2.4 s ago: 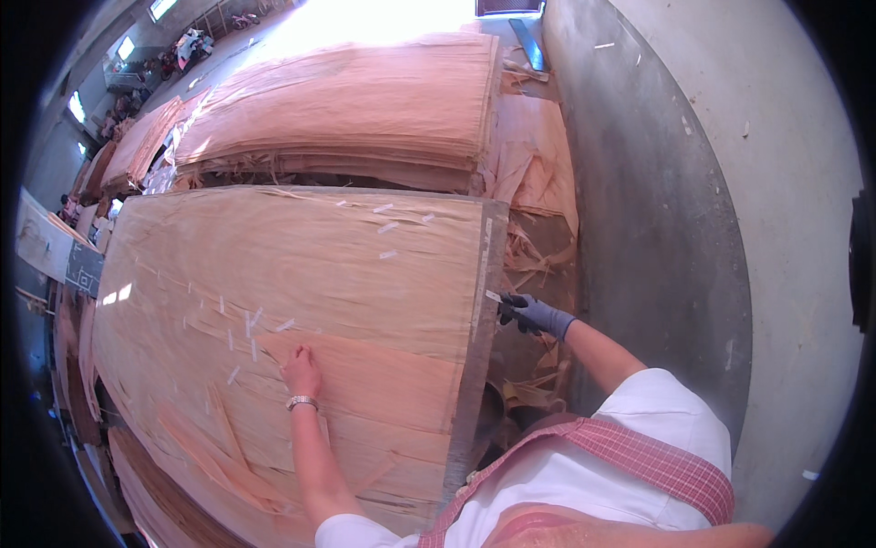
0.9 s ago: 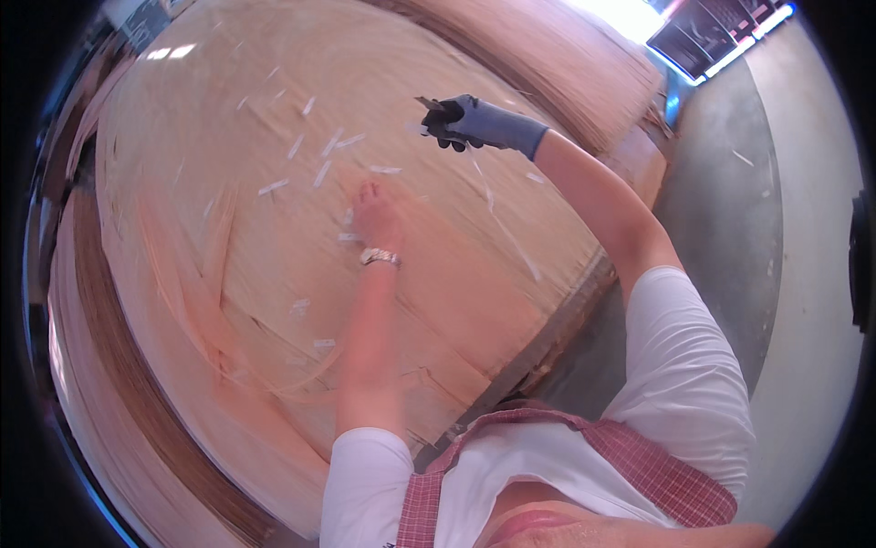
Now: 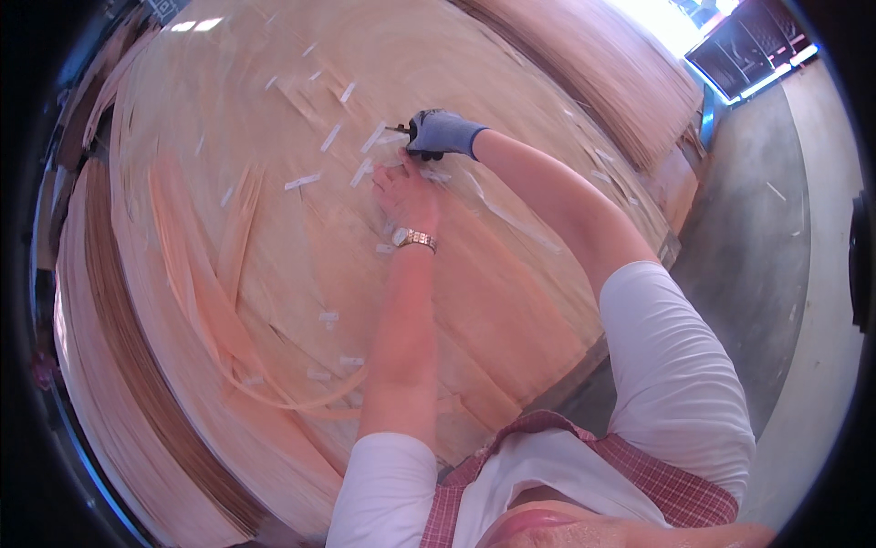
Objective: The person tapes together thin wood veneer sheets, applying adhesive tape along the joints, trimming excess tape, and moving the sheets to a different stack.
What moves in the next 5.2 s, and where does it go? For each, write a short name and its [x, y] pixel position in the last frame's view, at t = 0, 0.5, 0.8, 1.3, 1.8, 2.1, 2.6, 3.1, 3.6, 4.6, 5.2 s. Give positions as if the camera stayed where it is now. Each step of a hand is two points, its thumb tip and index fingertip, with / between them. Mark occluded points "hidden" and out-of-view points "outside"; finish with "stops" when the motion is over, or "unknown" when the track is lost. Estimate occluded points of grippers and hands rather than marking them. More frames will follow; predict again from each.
small utility knife: [402, 130] [417, 153] [511, 181] [628, 255] [630, 246] [629, 254] [643, 291] [678, 323] [664, 269] [565, 257] [595, 352]
white tape strip: [490, 205] [400, 155] [473, 183] [561, 251] [565, 254] [553, 246] [566, 268] [607, 309] [675, 331] [549, 258] [579, 349]
left hand: [413, 178]/[396, 158] [404, 170]/[397, 157] [415, 176]/[401, 152] [403, 172]/[403, 149] [492, 187]/[482, 162] [498, 204]/[484, 169] [499, 205]/[483, 171] [491, 199]/[480, 165] [502, 243]/[495, 211] [550, 284]/[545, 245] [546, 281]/[541, 242]
right hand: [404, 158]/[420, 151] [422, 167]/[431, 163] [519, 209]/[506, 185] [613, 254]/[605, 253] [615, 246]/[608, 249] [615, 253]/[607, 254] [631, 289]/[625, 294] [675, 319]/[668, 322] [656, 277]/[648, 273] [568, 267]/[572, 262] [592, 364]/[588, 355]

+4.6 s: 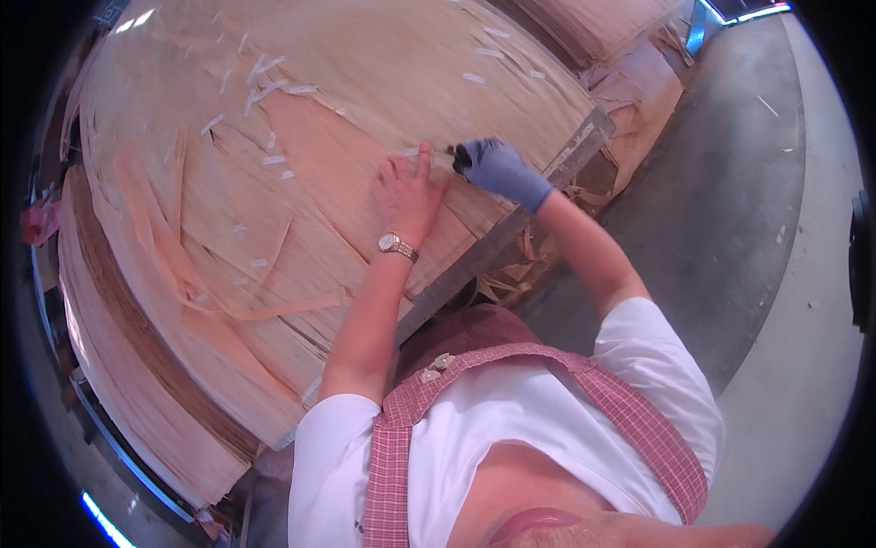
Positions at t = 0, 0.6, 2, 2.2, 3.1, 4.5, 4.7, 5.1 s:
small utility knife: [454, 153] [488, 252] [495, 215] [507, 227] [552, 245] [408, 186] [385, 188] [333, 156]
white tape strip: [435, 156] [468, 249] [481, 232] [483, 238] [515, 228] [344, 214] [335, 224] [310, 186]
left hand: [441, 182]/[427, 143] [434, 180]/[416, 141] [454, 243]/[466, 219] [455, 243]/[467, 219] [448, 232]/[461, 212] [337, 216]/[379, 201] [330, 225]/[359, 207] [330, 217]/[307, 197]
right hand: [457, 163]/[466, 157] [483, 264]/[481, 255] [497, 232]/[506, 228] [497, 241]/[500, 244] [541, 257]/[541, 246] [380, 226]/[362, 168] [375, 225]/[374, 215] [332, 184]/[340, 187]

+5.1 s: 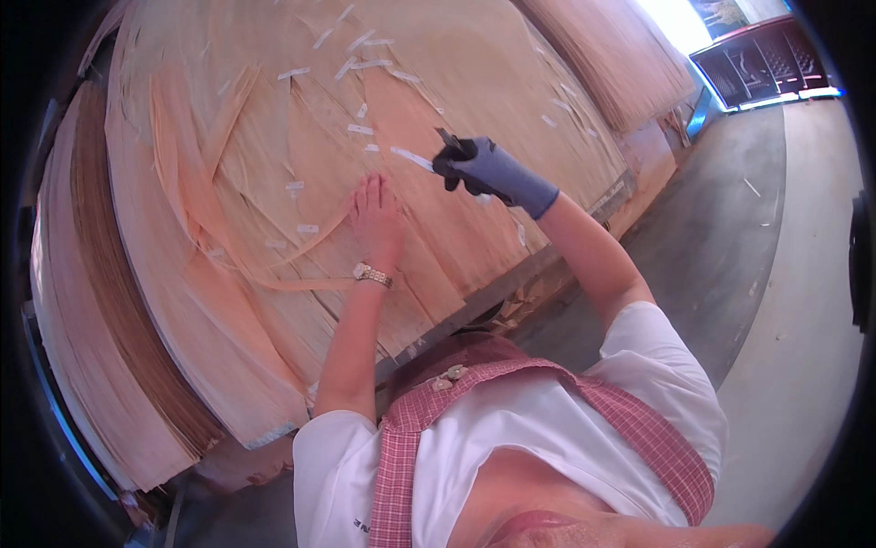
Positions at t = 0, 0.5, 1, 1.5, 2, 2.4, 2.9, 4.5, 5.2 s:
small utility knife: [448, 140] [431, 144] [444, 126] [456, 257] [464, 260] [496, 273] [383, 327] [379, 291] [373, 296]
white tape strip: [413, 159] [404, 167] [431, 142] [446, 280] [447, 276] [479, 274] [380, 343] [370, 303] [365, 300]
bunch of veneer offcut strips: [203, 219] [203, 219] [203, 219] [203, 219] [203, 219] [203, 219] [203, 219] [175, 266] [166, 310]
left hand: [396, 201]/[383, 174] [400, 198]/[391, 163] [402, 194]/[395, 160] [441, 305]/[434, 278] [462, 307]/[457, 272] [464, 307]/[456, 276] [393, 366]/[368, 349] [295, 258]/[290, 244] [312, 271]/[305, 259]
right hand: [440, 163]/[440, 170] [419, 164]/[421, 174] [446, 140]/[447, 141] [458, 275]/[462, 271] [469, 270]/[479, 254] [489, 289]/[488, 280] [386, 341]/[387, 326] [360, 321]/[371, 313] [358, 320]/[375, 304]

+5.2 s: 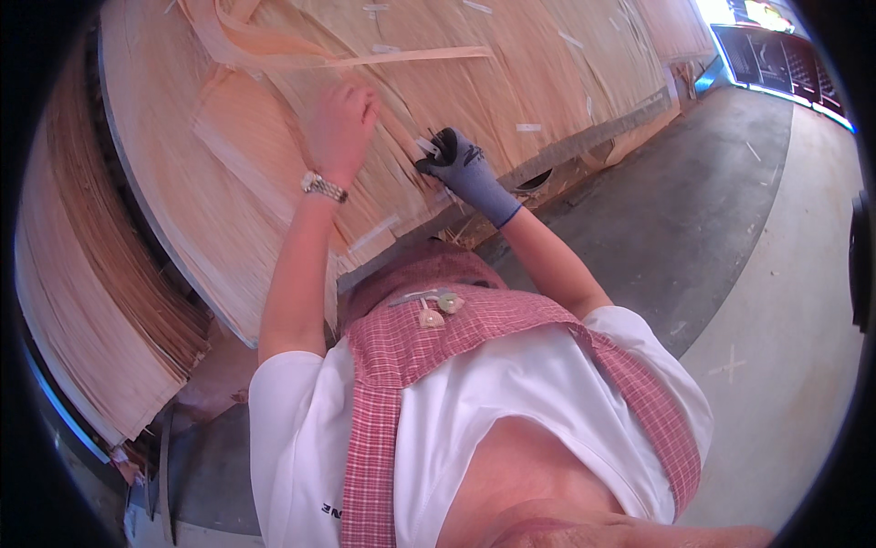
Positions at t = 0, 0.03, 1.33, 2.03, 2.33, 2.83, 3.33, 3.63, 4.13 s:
small utility knife: [438, 140] [436, 139] [434, 136] [384, 102] [415, 124] [403, 115] [403, 116] [402, 114] [418, 113]
white tape strip: [426, 145] [425, 146] [412, 158] [420, 159] hidden hidden hidden hidden hidden
bunch of veneer offcut strips: [239, 44] [239, 44] [239, 44] [239, 44] [239, 44] [239, 44] [219, 17] [217, 37] [148, 75]
left hand: [377, 101]/[369, 88] [380, 109]/[372, 94] [390, 130]/[375, 102] [347, 95]/[364, 71] [350, 98]/[369, 79] [347, 79]/[356, 69] [268, 51]/[275, 31] [305, 69]/[304, 60] [332, 77]/[324, 77]
right hand: [418, 165]/[437, 149] [418, 166]/[436, 149] [427, 154]/[446, 136] [393, 118]/[402, 103] [423, 151]/[434, 131] [394, 137]/[418, 124] [395, 135]/[416, 124] [393, 135]/[415, 122] [403, 136]/[431, 124]

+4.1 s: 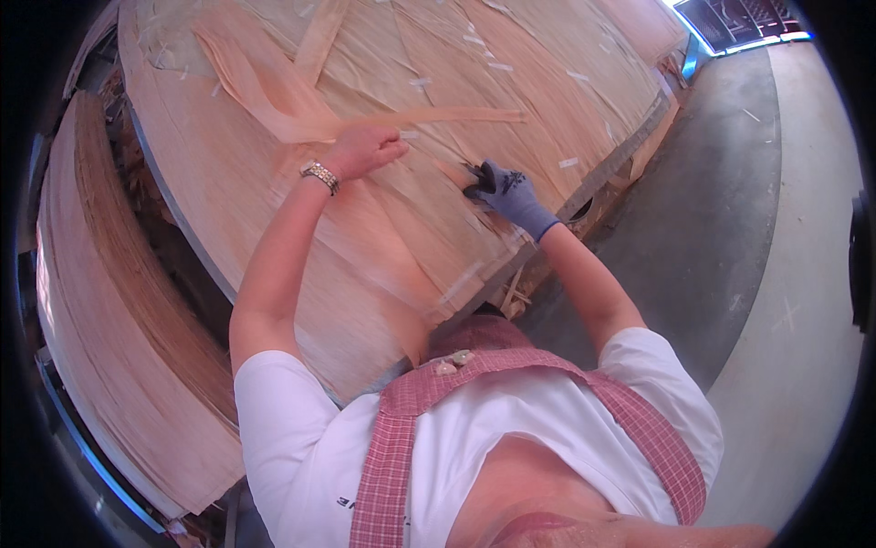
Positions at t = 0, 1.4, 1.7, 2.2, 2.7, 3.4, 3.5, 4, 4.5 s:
small utility knife: [474, 170] [472, 161] [572, 171] [673, 361] [758, 441] [771, 466] [772, 432] hidden hidden
white tape strip: hidden hidden hidden [814, 369] [831, 376] [730, 417] [697, 391] [719, 315] [570, 257]
bunch of veneer offcut strips: [304, 123] [197, 367] [268, 376] hidden hidden hidden hidden hidden hidden
left hand: [400, 148]/[390, 148] [218, 419]/[211, 421] [249, 375]/[237, 377] [681, 307]/[706, 286] [794, 387]/[789, 384] [798, 447]/[797, 438] [800, 447]/[790, 450] [725, 351]/[709, 337] [539, 261]/[532, 268]
right hand: [466, 192]/[486, 178] [462, 182]/[479, 166] [549, 179]/[546, 182] [672, 366]/[664, 359] [764, 434]/[765, 435] [785, 435]/[793, 418] [781, 416]/[788, 406] [702, 336]/[735, 296] [616, 242]/[610, 242]

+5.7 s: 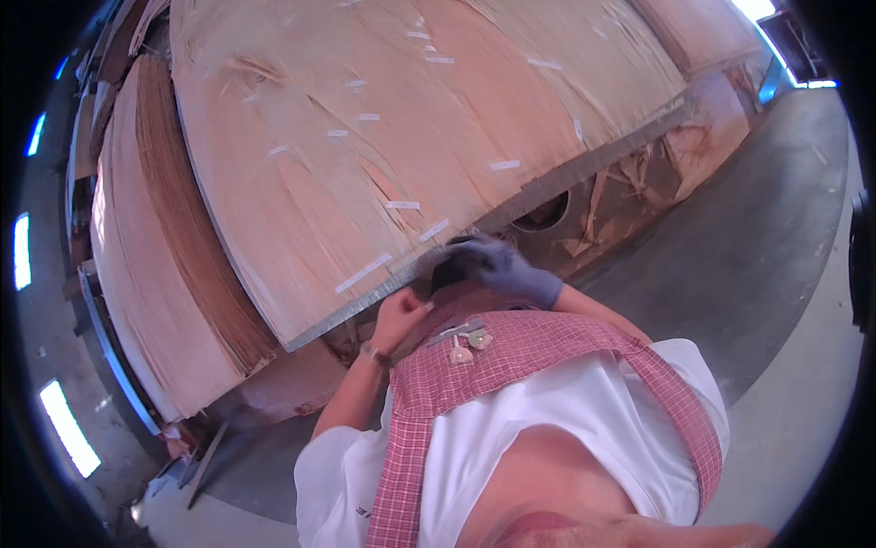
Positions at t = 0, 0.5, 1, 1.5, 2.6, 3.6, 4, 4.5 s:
small utility knife: [458, 247] [364, 172] [355, 155] [373, 162] [444, 155] [392, 12] outside [370, 233]
white tape strip: [433, 263] [356, 196] [427, 213] [430, 217] [446, 232] [470, 115] [412, 38] [403, 342]
left hand: [420, 311]/[409, 315] [310, 204]/[299, 203] [334, 214]/[315, 197] [363, 202]/[347, 181] [423, 192]/[410, 159] [384, 56]/[379, 38] [342, 151]/[315, 126] [319, 202]/[298, 179]
right hand: [472, 260]/[462, 244] [364, 190]/[374, 193] [362, 164]/[369, 153] [376, 168]/[389, 164] [434, 171]/[442, 172] [391, 22]/[400, 18] outside [364, 248]/[370, 237]

